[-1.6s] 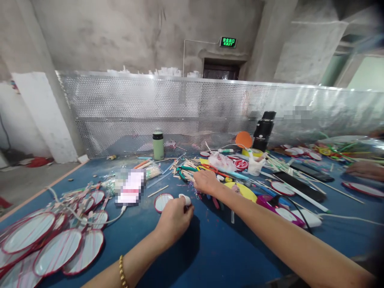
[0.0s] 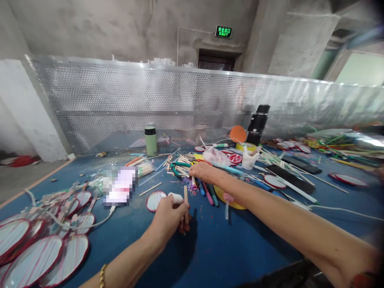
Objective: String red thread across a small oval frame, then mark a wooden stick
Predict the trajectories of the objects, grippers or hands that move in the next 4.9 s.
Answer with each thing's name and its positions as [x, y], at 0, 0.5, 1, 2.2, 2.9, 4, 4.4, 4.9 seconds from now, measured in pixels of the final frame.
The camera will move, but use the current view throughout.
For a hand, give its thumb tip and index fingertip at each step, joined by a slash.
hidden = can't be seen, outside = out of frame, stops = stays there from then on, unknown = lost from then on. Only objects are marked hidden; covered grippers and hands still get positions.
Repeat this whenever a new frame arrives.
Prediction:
flat wooden stick: [187, 205] [186, 204] [187, 205] [187, 204] [186, 200] [190, 204] [193, 203] [196, 207]
blue marker pen: [202, 190] [202, 190] [202, 190] [198, 180] [219, 184] [228, 196] [225, 205] [232, 205]
left hand: [191, 205]/[189, 213] [193, 206]/[189, 212] [192, 206]/[190, 214] [187, 207]/[190, 206] [191, 202]/[190, 208] [199, 201]/[196, 211] [202, 202]/[198, 215] [206, 207]/[201, 223]
right hand: [192, 180]/[191, 176] [198, 170]/[197, 174] unknown

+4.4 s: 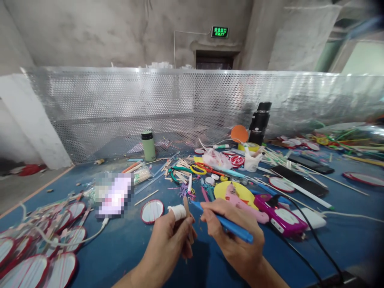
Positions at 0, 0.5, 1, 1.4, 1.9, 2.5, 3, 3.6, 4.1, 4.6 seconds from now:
flat wooden stick: [188, 216] [192, 220] [188, 246] [181, 270] [179, 272] [181, 278] stops
blue marker pen: [222, 222] [229, 223] [240, 267] outside [224, 282] outside outside stops
left hand: [198, 216]/[195, 230] [202, 221]/[198, 239] [199, 246]/[196, 272] [187, 270]/[193, 285] [184, 272]/outside [188, 281]/outside [191, 280]/outside [192, 280]/outside [190, 281]/outside [190, 281]/outside
right hand: [207, 211]/[200, 209] [213, 209]/[206, 210] [218, 250]/[211, 244] [209, 269]/[201, 265] [206, 264]/[197, 264] [208, 272]/[198, 274] [206, 270]/[197, 273] stops

